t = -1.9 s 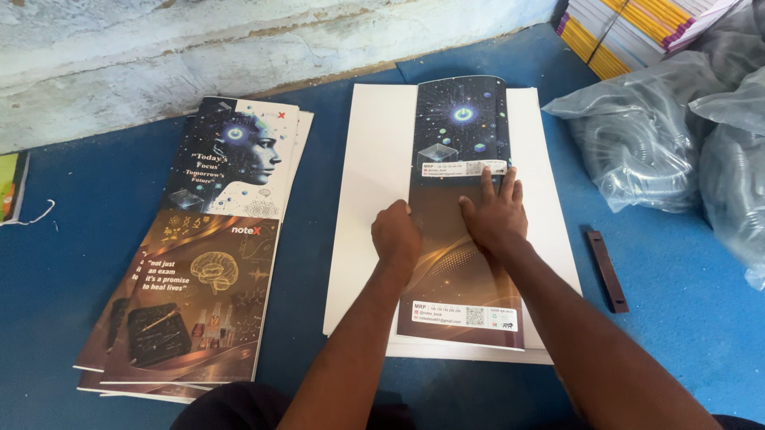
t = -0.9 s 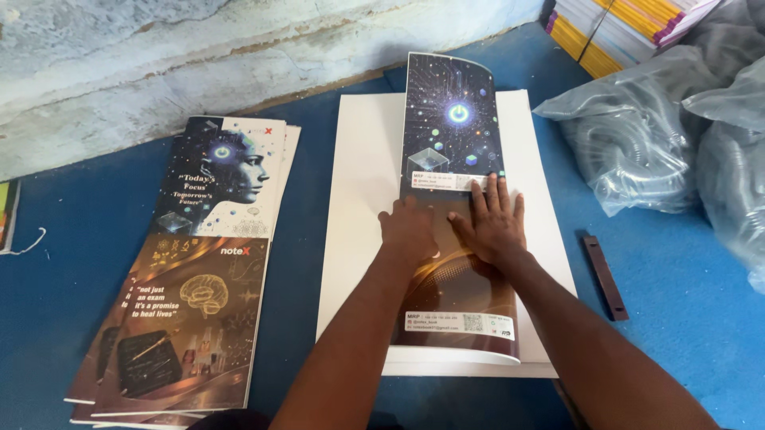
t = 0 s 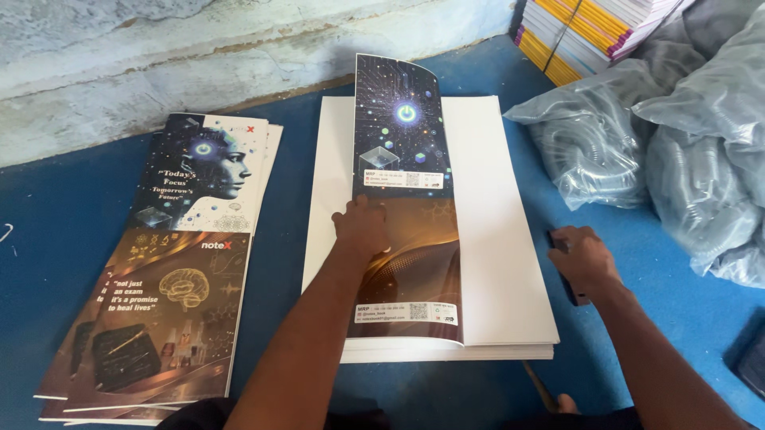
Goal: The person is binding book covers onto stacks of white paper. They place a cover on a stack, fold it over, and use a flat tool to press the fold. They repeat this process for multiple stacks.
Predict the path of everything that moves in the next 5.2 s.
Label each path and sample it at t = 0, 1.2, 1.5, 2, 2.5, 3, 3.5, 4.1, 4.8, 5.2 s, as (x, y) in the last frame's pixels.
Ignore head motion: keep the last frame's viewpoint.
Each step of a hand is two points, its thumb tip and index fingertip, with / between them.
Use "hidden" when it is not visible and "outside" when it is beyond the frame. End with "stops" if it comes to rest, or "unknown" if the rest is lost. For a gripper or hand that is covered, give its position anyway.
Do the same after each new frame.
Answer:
dark brown flat creasing tool: (569, 266) (440, 223) (435, 222) (440, 185) (439, 133) (432, 102) (427, 105) (429, 161) (424, 238) (427, 289)
printed notebook cover with white pages: (406, 203) (404, 200) (401, 197) (401, 192) (402, 193) (402, 188) (401, 191) (402, 188) (399, 194) (400, 194)
left hand: (383, 243)/(382, 216) (381, 233)/(387, 206) (377, 227)/(386, 199) (380, 236)/(387, 197) (381, 235)/(387, 194) (381, 236)/(386, 193) (378, 239)/(382, 197) (384, 230)/(387, 189) (376, 221)/(380, 190) (380, 209)/(382, 191)
right hand: (550, 255)/(558, 235) (460, 235)/(436, 219) (457, 232)/(433, 222) (464, 198)/(440, 189) (463, 153)/(443, 141) (445, 128)/(438, 113) (456, 125)/(434, 111) (465, 174)/(436, 161) (454, 247)/(429, 234) (462, 299)/(434, 285)

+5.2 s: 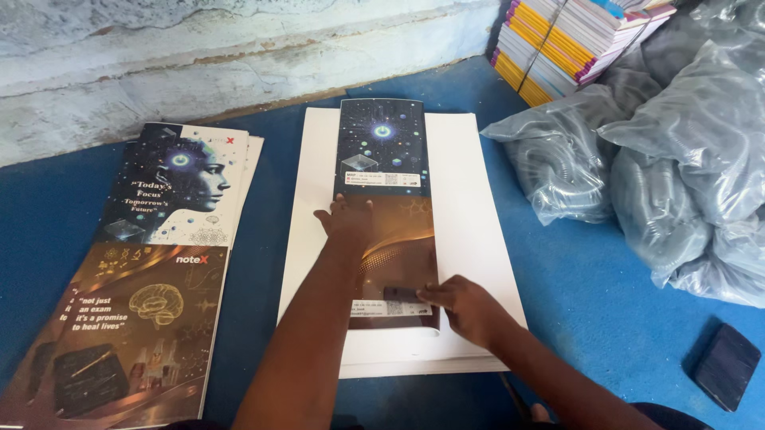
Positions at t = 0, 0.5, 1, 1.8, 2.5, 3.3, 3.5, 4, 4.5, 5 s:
dark brown flat creasing tool: (411, 296) (423, 332) (518, 259) (546, 288) stops
printed notebook cover with white pages: (385, 203) (386, 204) (385, 216) (387, 220) (376, 214) (275, 184) (223, 195) (174, 236) (168, 242) (168, 242)
left hand: (365, 217)/(366, 199) (366, 219)/(365, 202) (366, 256)/(365, 221) (371, 260)/(370, 241) (430, 251)/(394, 212) (247, 186)/(252, 162) (189, 193)/(195, 177) (106, 254)/(101, 239) (145, 247)/(148, 241) (291, 269)/(279, 249)
right hand: (445, 306)/(418, 292) (448, 340)/(424, 319) (518, 277)/(513, 257) (446, 292)/(455, 273) (452, 304)/(416, 269) (459, 286)/(471, 264) (474, 283)/(508, 258) (477, 282)/(520, 275) (479, 281)/(524, 269) (489, 279)/(521, 268)

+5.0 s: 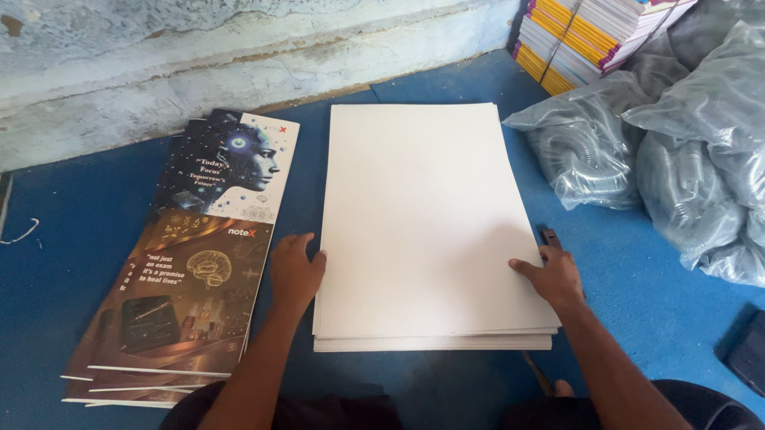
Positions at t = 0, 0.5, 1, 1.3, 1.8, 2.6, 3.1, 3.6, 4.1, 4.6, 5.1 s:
printed notebook cover with white pages: (424, 213) (429, 214) (431, 208) (442, 214) (463, 208) (448, 187) (443, 189) (436, 183) (429, 200) (423, 208) (422, 209)
left hand: (322, 254)/(311, 237) (329, 257)/(321, 240) (332, 251)/(320, 241) (349, 260)/(344, 239) (373, 250)/(366, 231) (375, 256)/(375, 244) (395, 224)/(396, 236) (400, 233)/(390, 243) (389, 240)/(371, 239) (369, 238)/(368, 238) (369, 237)/(369, 238)
right hand: (508, 264)/(538, 255) (519, 254)/(545, 245) (540, 245)/(544, 238) (544, 248)/(552, 237) (558, 230)/(559, 209) (437, 245)/(424, 217) (428, 248)/(417, 219) (434, 201)/(444, 176) (427, 209)/(450, 173) (417, 218)/(438, 179) (413, 218)/(434, 181)

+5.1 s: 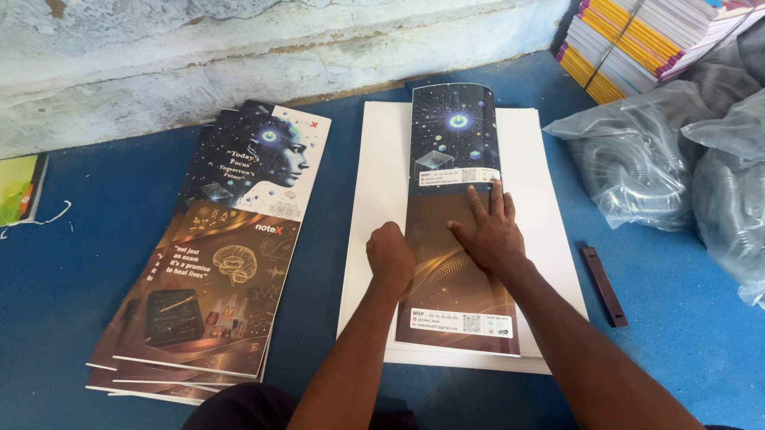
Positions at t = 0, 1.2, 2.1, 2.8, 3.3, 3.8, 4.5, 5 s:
dark brown flat creasing tool: (604, 285) (604, 285) (604, 285) (614, 293) (611, 287) (506, 234) (504, 183) (489, 134)
left hand: (400, 241)/(399, 242) (410, 236)/(410, 228) (427, 246)/(428, 212) (427, 264)/(425, 210) (427, 262)/(425, 212) (424, 262)/(423, 210) (426, 252)/(426, 216) (427, 253)/(426, 213)
right hand: (448, 225)/(471, 187) (445, 226)/(469, 190) (442, 230)/(466, 196) (586, 261)/(596, 247) (597, 290)/(612, 272) (518, 252)/(507, 227) (515, 197)/(492, 185) (507, 158)/(493, 142)

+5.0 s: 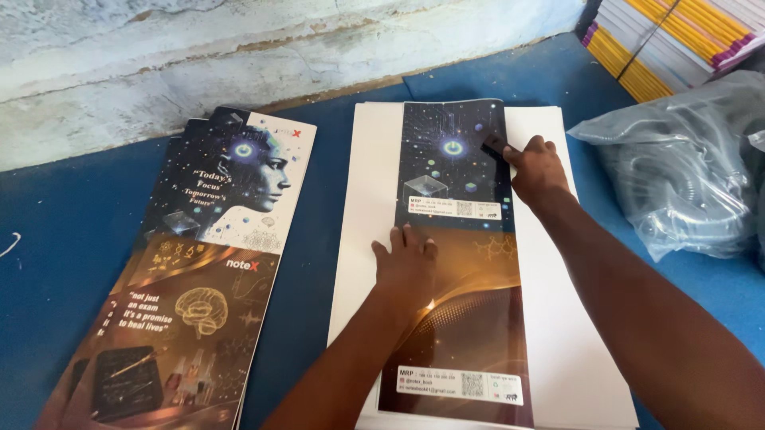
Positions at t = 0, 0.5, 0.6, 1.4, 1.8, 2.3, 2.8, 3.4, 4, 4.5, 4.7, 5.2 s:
dark brown flat creasing tool: (501, 148) (496, 119) (496, 120) (494, 205) (493, 244) (495, 283) (495, 286) (501, 329) (500, 402) (542, 348) (614, 301) (634, 303)
left hand: (428, 287)/(427, 239) (423, 290)/(422, 241) (422, 282)/(423, 238) (427, 296)/(425, 236) (428, 289)/(427, 227) (429, 277)/(428, 232) (433, 332)/(427, 276) (435, 328)/(431, 261) stops
right hand: (522, 171)/(505, 151) (513, 138)/(503, 125) (520, 138)/(501, 123) (531, 219)/(497, 201) (519, 254)/(495, 240) (513, 287)/(494, 276) (508, 291)/(495, 279) (541, 341)/(501, 318) (547, 417)/(503, 393) (574, 366)/(549, 347) (636, 331)/(621, 299) (627, 323)/(625, 301)

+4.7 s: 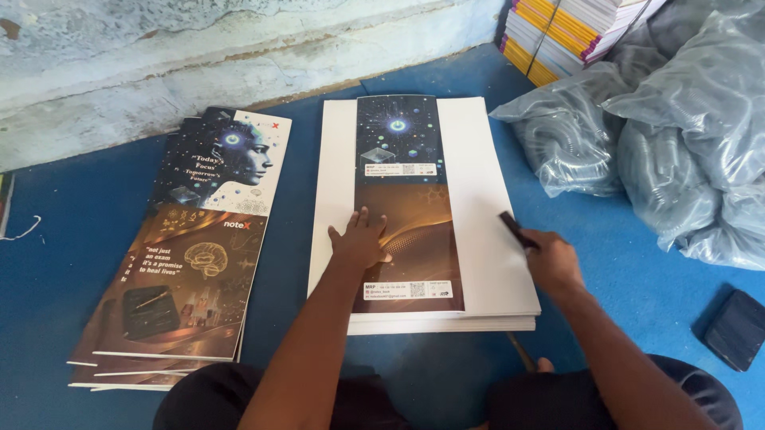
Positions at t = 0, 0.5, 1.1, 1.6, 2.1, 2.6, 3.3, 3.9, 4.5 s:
dark brown flat creasing tool: (519, 232) (535, 235) (546, 255) (546, 255) (546, 255) (546, 255) (546, 255) (546, 255) hidden
printed notebook cover with white pages: (404, 195) (404, 195) (405, 189) (390, 183) (360, 130) (261, 182) (199, 222) stops
left hand: (391, 263)/(384, 217) (391, 263)/(384, 216) (395, 245)/(395, 231) (437, 231)/(418, 193) (351, 189)/(358, 147) (218, 208)/(208, 166) (125, 267)/(115, 233) (154, 244)/(139, 224) (303, 222)/(292, 221)
right hand: (534, 251)/(524, 231) (531, 249)/(530, 236) (449, 276)/(455, 278) (438, 264)/(428, 260) (440, 268)/(434, 259) (446, 268)/(444, 257) (470, 262)/(516, 246) (483, 256)/(526, 225) (515, 228)/(515, 223)

